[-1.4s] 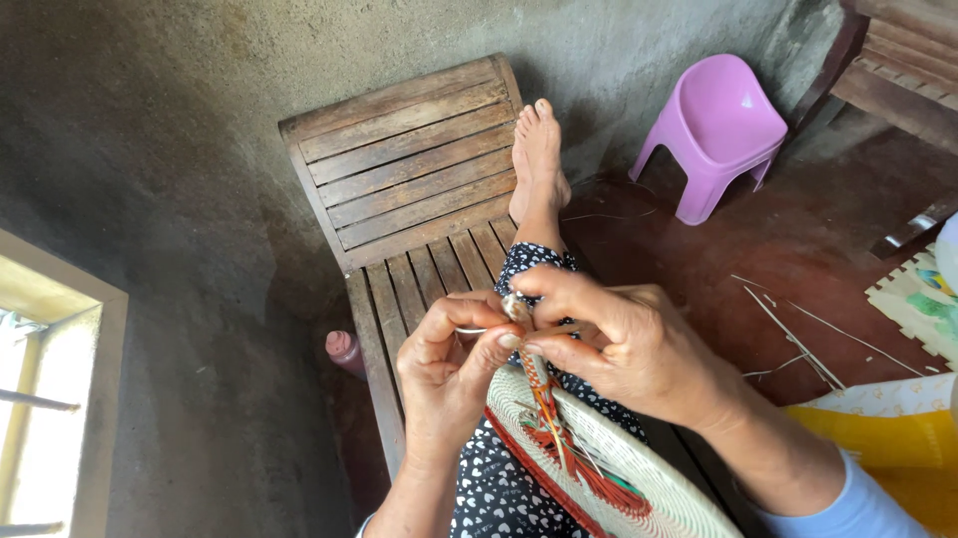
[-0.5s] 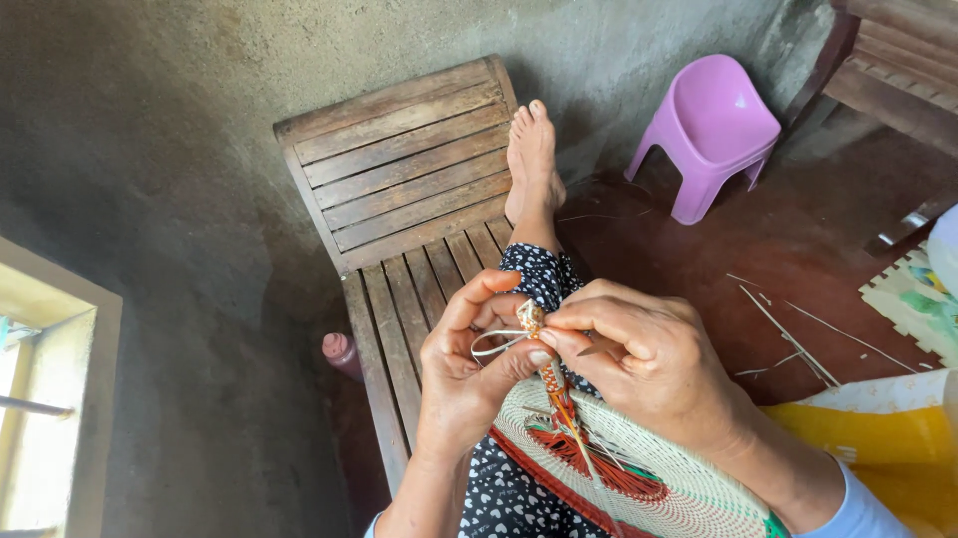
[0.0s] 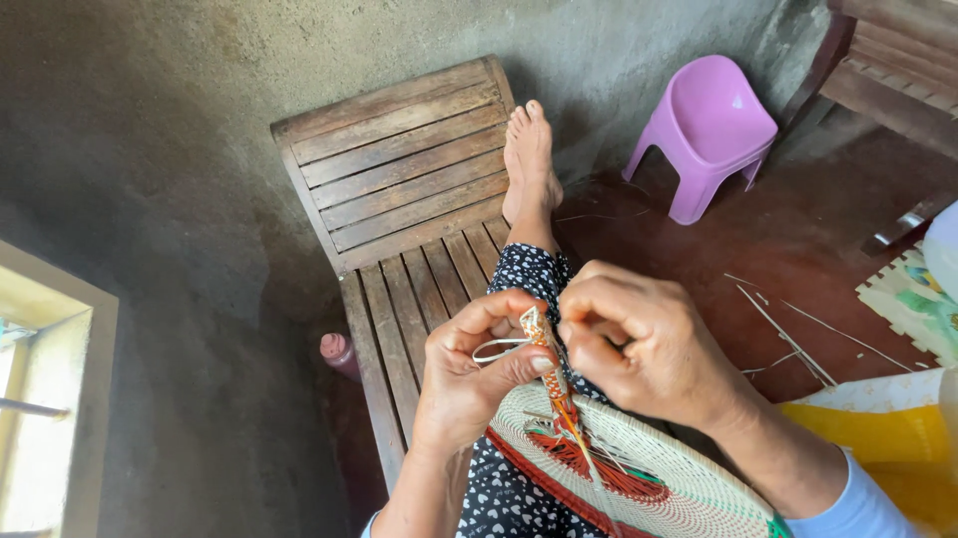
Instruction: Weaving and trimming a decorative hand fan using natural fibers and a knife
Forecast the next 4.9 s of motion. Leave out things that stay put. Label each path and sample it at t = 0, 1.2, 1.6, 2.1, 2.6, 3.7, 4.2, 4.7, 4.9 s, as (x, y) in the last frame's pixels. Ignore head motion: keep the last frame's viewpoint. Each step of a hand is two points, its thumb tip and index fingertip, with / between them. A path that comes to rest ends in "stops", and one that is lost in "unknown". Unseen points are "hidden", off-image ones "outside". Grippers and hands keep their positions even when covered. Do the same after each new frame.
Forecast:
round woven red and cream hand fan: (602, 463) (606, 464) (607, 468) (604, 468) (596, 476) hidden (449, 296) (498, 319) (511, 326)
small pointed wooden pick: hidden (588, 355) (598, 369) (613, 390) (618, 300) hidden (887, 467) outside hidden
thin cream fiber strand: (497, 350) (512, 343) (506, 343) (500, 347) (558, 313) hidden hidden (403, 423) (428, 445)
left hand: (551, 362)/(536, 310) (561, 357)/(530, 313) (541, 351)/(516, 303) (528, 351)/(523, 344) (529, 369)/(504, 295) unknown
right hand: (570, 320)/(572, 335) (563, 334)/(582, 341) (566, 335)/(571, 337) (557, 352)/(555, 337) (611, 288)/(606, 299) (744, 269)/(768, 302) (906, 493)/(889, 489) outside outside

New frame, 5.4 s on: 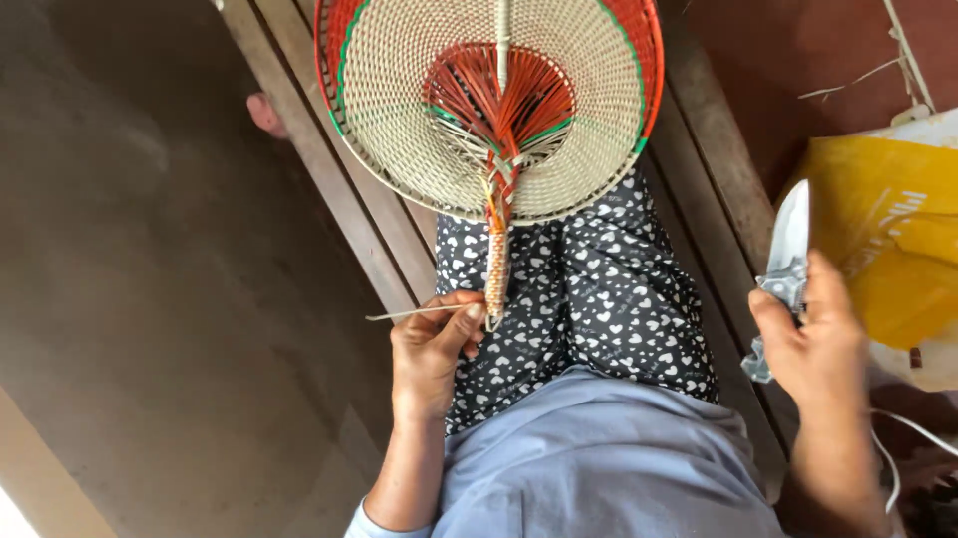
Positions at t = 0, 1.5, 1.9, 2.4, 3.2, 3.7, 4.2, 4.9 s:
round woven red and cream hand fan: (498, 93) (516, 124) stops
folding knife with dark handle: (780, 284) (587, 339) (625, 290) outside (882, 328) hidden hidden (846, 327)
yellow and white tote bag: (883, 239) (883, 239) (883, 239) (883, 239) (938, 233) (951, 229) (909, 224) (863, 254)
thin cream fiber strand: (424, 311) (437, 362) (526, 436) (539, 368) (559, 262) (629, 242) outside hidden
left hand: (479, 307)/(481, 300) (482, 352)/(500, 347) (530, 387)/(548, 367) (520, 334)/(534, 332) (565, 282)/(571, 281) (623, 269)/(636, 261) outside (517, 231)/(541, 217)
right hand: (757, 298)/(790, 258) (583, 347)/(571, 332) (612, 300)/(616, 305) (942, 181)/(934, 165) (931, 284)/(933, 293) (807, 252)/(815, 233) (946, 282)/(938, 282) (859, 260)/(847, 233)

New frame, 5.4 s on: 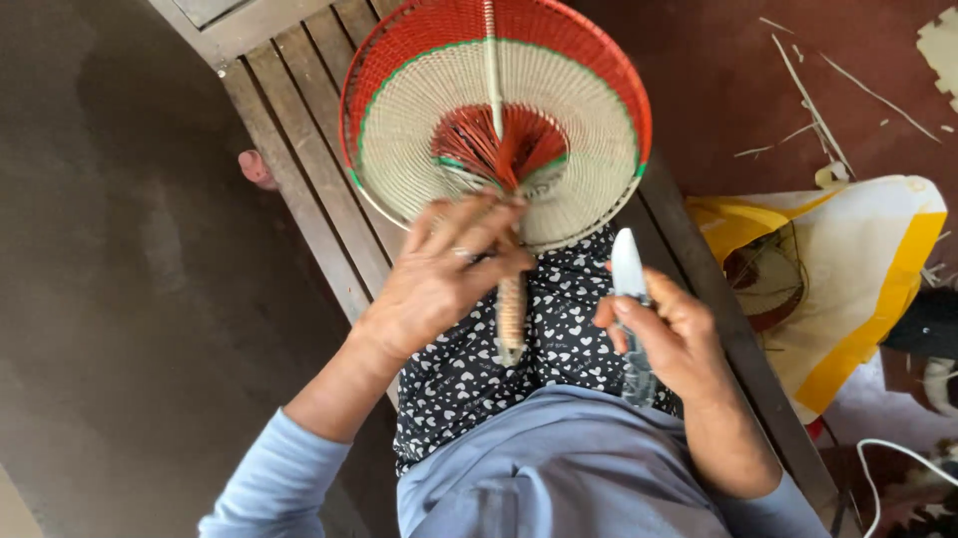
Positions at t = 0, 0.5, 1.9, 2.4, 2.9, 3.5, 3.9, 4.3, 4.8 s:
round woven red and cream hand fan: (497, 138) (311, 352) (458, 283) (460, 280) (459, 284) (464, 291) (444, 296) stops
folding knife with dark handle: (633, 314) (667, 320) (656, 322) (658, 330) (659, 338) (632, 334) (617, 309) (629, 311) (630, 336)
small pointed wooden pick: (793, 305) (730, 315) (674, 312) (674, 323) (671, 332) (647, 298) (635, 280) (639, 302) (644, 331)
left hand: (490, 262)/(514, 249) (334, 287)/(325, 281) (610, 271)/(597, 268) (614, 283)/(607, 277) (612, 281)/(606, 284) (622, 303)/(627, 306) (885, 357)/(897, 365) (768, 396)/(781, 379) (580, 302)/(569, 283)
right hand: (618, 306)/(608, 268) (671, 321)/(652, 253) (655, 289)/(622, 304) (657, 295)/(623, 311) (652, 293)/(625, 315) (625, 291)/(612, 306) (615, 286)/(613, 316) (624, 281)/(619, 297) (627, 302)/(593, 296)

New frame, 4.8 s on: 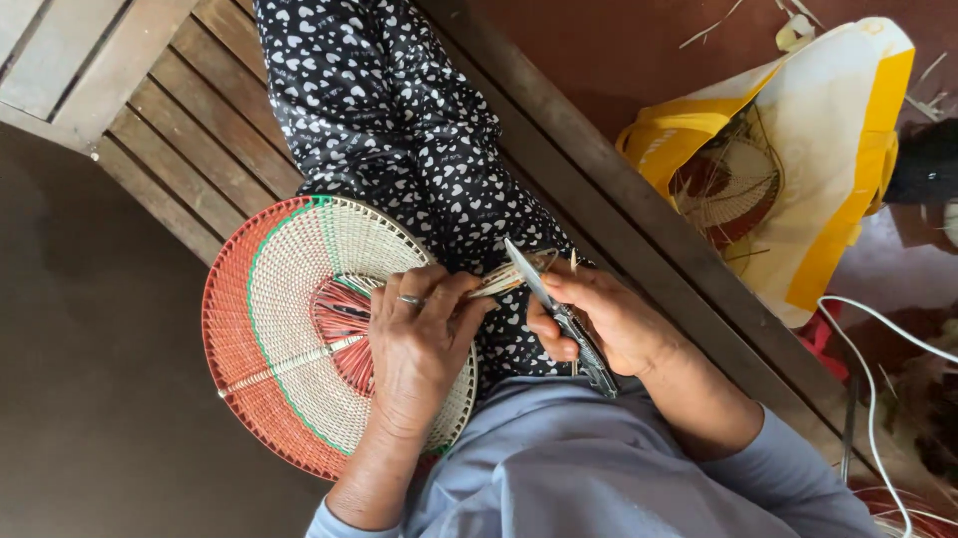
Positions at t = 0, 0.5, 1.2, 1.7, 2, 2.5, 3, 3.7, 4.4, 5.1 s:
folding knife with dark handle: (560, 315) (562, 316) (560, 323) (560, 323) (539, 299) (549, 299) (562, 312) (558, 325) stops
left hand: (492, 299)/(473, 284) (509, 302)/(494, 285) (484, 287)/(494, 290) (491, 294)/(500, 292) (558, 340)/(580, 328) (863, 264)/(904, 222) (497, 300)/(475, 278) (488, 294)/(483, 294) (489, 295)/(481, 299) (508, 299)/(500, 307)
right hand: (547, 282)/(514, 282) (547, 282)/(511, 277) (548, 290)/(508, 282) (543, 287)/(514, 289) (534, 276)/(533, 286) (535, 270)/(543, 304) (551, 278)/(507, 275) (543, 292)/(510, 300) (537, 287)/(528, 307) (537, 287)/(528, 297)

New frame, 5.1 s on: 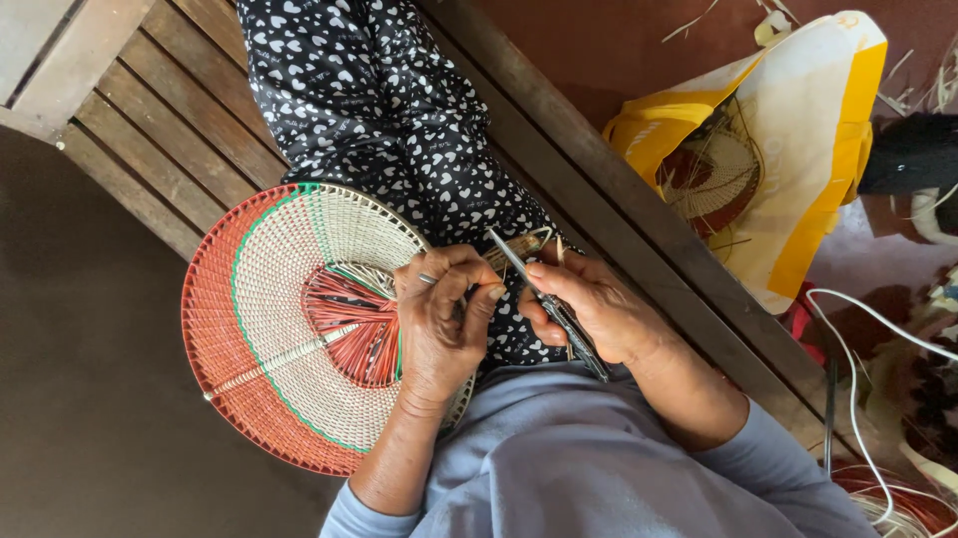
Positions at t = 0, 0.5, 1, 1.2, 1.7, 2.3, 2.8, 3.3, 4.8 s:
round woven red and cream hand fan: (341, 326) (349, 327) (343, 334) (341, 330) (324, 312) (213, 269) (196, 238) (186, 250) (239, 247)
folding knife with dark handle: (549, 305) (505, 247) (558, 294) (562, 301) (570, 308) (816, 468) (766, 412) (766, 426) (753, 434)
small pointed wooden pick: (564, 293) (566, 294) (567, 295) (573, 290) (580, 263) outside (923, 418) (933, 428) (897, 391)
left hand: (502, 281)/(494, 289) (732, 276)/(754, 267) (522, 301)/(536, 311) (489, 285)/(472, 258) (488, 265)/(477, 250) (662, 285)/(642, 229) (623, 318)/(624, 275) (670, 332)/(661, 330) (669, 365)/(700, 358)
right hand: (529, 269)/(520, 280) (528, 250)/(532, 271) (545, 260)/(521, 271) (555, 267)/(509, 274) (561, 277)/(515, 260) (911, 534)/(812, 189) (823, 439)/(706, 211) (822, 452)/(720, 194) (790, 416)/(680, 252)

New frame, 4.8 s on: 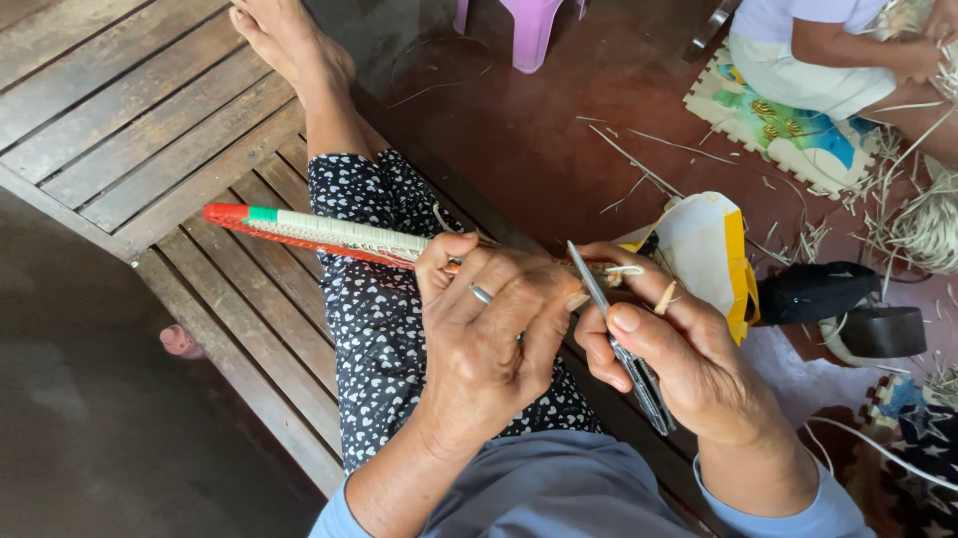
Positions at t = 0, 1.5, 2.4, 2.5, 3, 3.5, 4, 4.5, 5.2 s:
round woven red and cream hand fan: (389, 245) (388, 245) (415, 257) (437, 249) (484, 211) (381, 236) (376, 237) (385, 236) (384, 233)
folding knife with dark handle: (618, 339) (606, 318) (593, 323) (590, 304) (618, 182) (600, 283) (597, 288) (597, 295) (603, 298)
small pointed wooden pick: (663, 302) (651, 276) (661, 221) (662, 214) (667, 182) (636, 243) (634, 252) (628, 254) (642, 256)
left hand: (565, 283)/(578, 284) (547, 264)/(536, 251) (474, 359)/(496, 345) (620, 399)/(570, 385) (855, 272)/outside (534, 234)/(528, 213) (542, 250)/(532, 250) (548, 240)/(548, 236) (547, 249)/(550, 249)
right hand: (623, 315)/(575, 261) (607, 289)/(560, 245) (600, 299)/(548, 249) (599, 285)/(546, 234) (637, 184)/(611, 218) (595, 256)/(553, 212) (594, 261)/(548, 218) (592, 266)/(545, 227) (596, 262)/(550, 239)

